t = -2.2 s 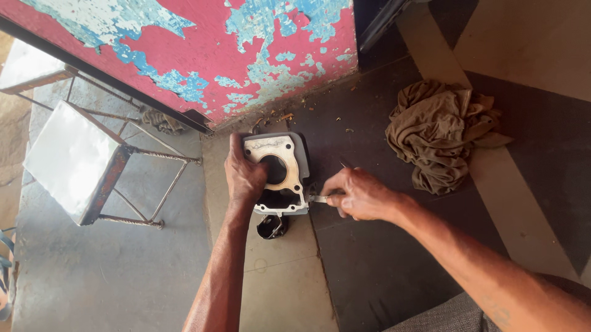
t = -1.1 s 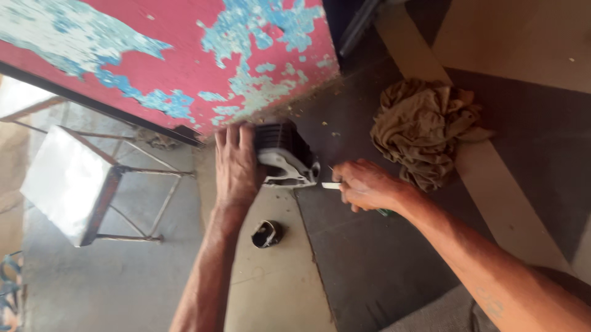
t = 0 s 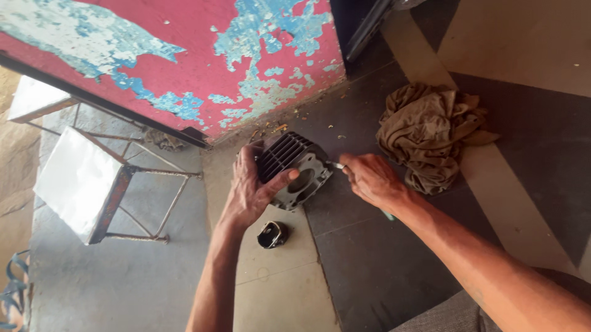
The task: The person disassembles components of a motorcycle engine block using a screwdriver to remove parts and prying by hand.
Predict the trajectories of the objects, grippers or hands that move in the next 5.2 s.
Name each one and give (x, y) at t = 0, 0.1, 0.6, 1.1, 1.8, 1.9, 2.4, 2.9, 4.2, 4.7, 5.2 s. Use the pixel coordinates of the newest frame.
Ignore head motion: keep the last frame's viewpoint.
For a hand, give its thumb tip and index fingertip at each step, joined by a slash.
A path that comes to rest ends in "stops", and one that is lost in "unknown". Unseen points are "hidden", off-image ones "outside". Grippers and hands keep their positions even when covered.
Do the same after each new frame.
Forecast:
flat metal scraper blade: (338, 166) (339, 172) (325, 182) (318, 195) (316, 188) (317, 193) (316, 189) stops
left hand: (298, 170)/(262, 143) (297, 169)/(263, 140) (304, 164)/(294, 151) (280, 150)/(281, 149) (275, 151)/(278, 149) (276, 151)/(277, 149) (276, 151)/(277, 146) (273, 150)/(274, 145) stops
right hand: (351, 174)/(350, 173) (346, 174)/(344, 175) (345, 181)/(339, 178) (327, 199)/(327, 198) (337, 193)/(329, 185) (328, 199)/(329, 200) (333, 197)/(334, 201) (334, 196)/(328, 191) (329, 195)/(331, 200) (333, 193)/(329, 193) (324, 194)/(326, 200)

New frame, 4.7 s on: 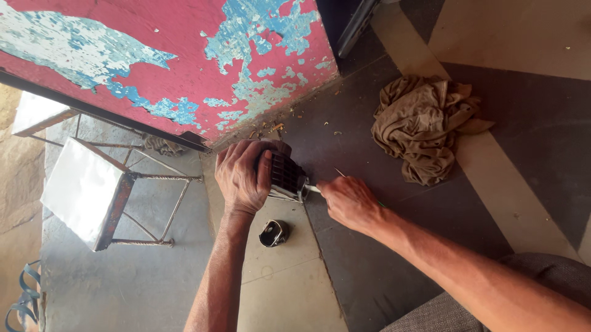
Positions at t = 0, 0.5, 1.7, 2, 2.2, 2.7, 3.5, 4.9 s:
finned engine cylinder block: (282, 172) (281, 174) (284, 169) (282, 169) (280, 169) (274, 172) (269, 204) (281, 173)
flat metal scraper blade: (313, 188) (311, 187) (303, 182) (307, 184) (304, 192) (321, 187) (307, 181) (322, 175)
left hand: (269, 151)/(268, 146) (269, 152)/(268, 147) (265, 146)/(264, 145) (264, 146)/(264, 144) (263, 146)/(263, 145) (286, 161)/(247, 133) (280, 205)/(231, 173) (300, 197)/(256, 151)
right hand: (332, 190)/(329, 190) (323, 192)/(326, 197) (322, 185)/(319, 182) (323, 188)/(320, 184) (314, 198)/(315, 203) (333, 189)/(338, 195) (308, 182)/(308, 192) (340, 176)/(336, 174)

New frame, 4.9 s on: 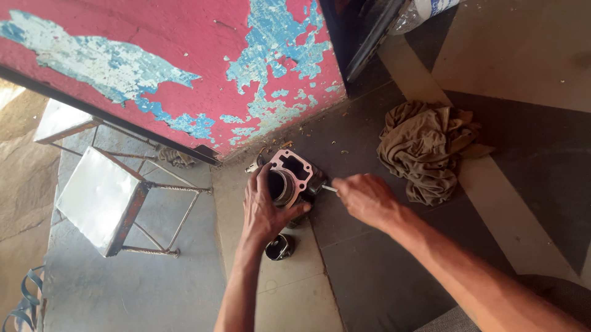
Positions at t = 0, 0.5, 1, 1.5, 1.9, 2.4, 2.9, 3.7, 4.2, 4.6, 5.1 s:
finned engine cylinder block: (290, 185) (291, 183) (291, 181) (292, 182) (287, 183) (288, 183) (284, 159) (286, 162) (307, 151) (310, 150) (308, 156)
flat metal scraper blade: (329, 188) (330, 185) (331, 179) (331, 187) (332, 182) (337, 179) (340, 177) (326, 157) (343, 170) (335, 171) (325, 187)
left hand: (307, 209)/(267, 163) (308, 202)/(269, 162) (309, 202)/(269, 163) (308, 201)/(269, 163) (296, 198)/(251, 171) (298, 193)/(266, 162) (294, 154)/(289, 134) (302, 155)/(289, 140) (328, 129)/(296, 125) (329, 127)/(299, 124) (331, 138)/(312, 122)
right hand: (346, 189)/(342, 188) (340, 192)/(342, 191) (345, 183)/(342, 177) (337, 192)/(341, 191) (339, 189)/(343, 189) (347, 185)/(353, 187) (350, 179)/(351, 180) (333, 160)/(339, 173) (353, 175)/(354, 181) (344, 180)/(348, 181) (324, 190)/(329, 193)

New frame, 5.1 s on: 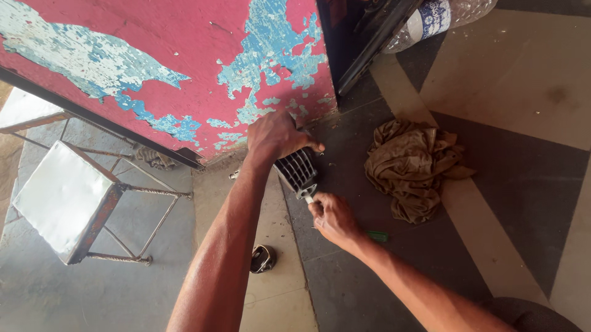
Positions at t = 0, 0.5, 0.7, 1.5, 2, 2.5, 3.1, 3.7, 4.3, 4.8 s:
finned engine cylinder block: (295, 167) (289, 170) (289, 170) (279, 171) (279, 170) (279, 169) (278, 171) (296, 159) (298, 173) (298, 192)
flat metal scraper blade: (309, 199) (314, 194) (306, 199) (311, 189) (312, 187) (308, 194) (315, 190) (324, 171) (342, 162) (331, 186)
left hand: (319, 151)/(301, 133) (313, 152)/(285, 148) (309, 150)/(283, 148) (298, 150)/(276, 144) (296, 149)/(275, 145) (294, 150)/(277, 147) (295, 149)/(274, 143) (301, 173)/(275, 153) (309, 183)/(277, 151) (301, 174)/(274, 159)
right hand: (308, 202)/(313, 205) (319, 206)/(324, 211) (309, 206)/(308, 213) (312, 195)/(315, 202) (324, 198)/(323, 199) (313, 199)/(313, 204) (314, 196)/(314, 205) (333, 182)/(334, 184) (356, 168)/(355, 173) (337, 188)/(335, 189)

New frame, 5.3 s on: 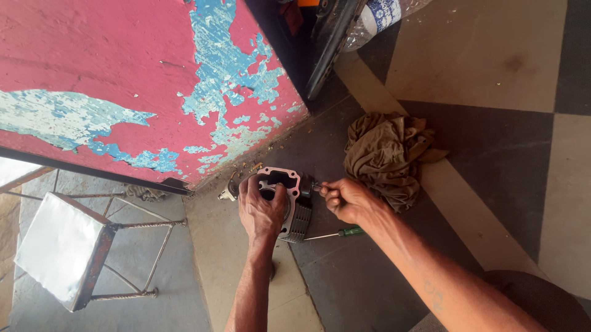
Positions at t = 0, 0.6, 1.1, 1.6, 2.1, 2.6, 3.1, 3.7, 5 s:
flat metal scraper blade: (318, 188) (318, 186) (318, 188) (318, 186) (320, 191) (320, 186) (316, 192) (315, 191) (329, 177)

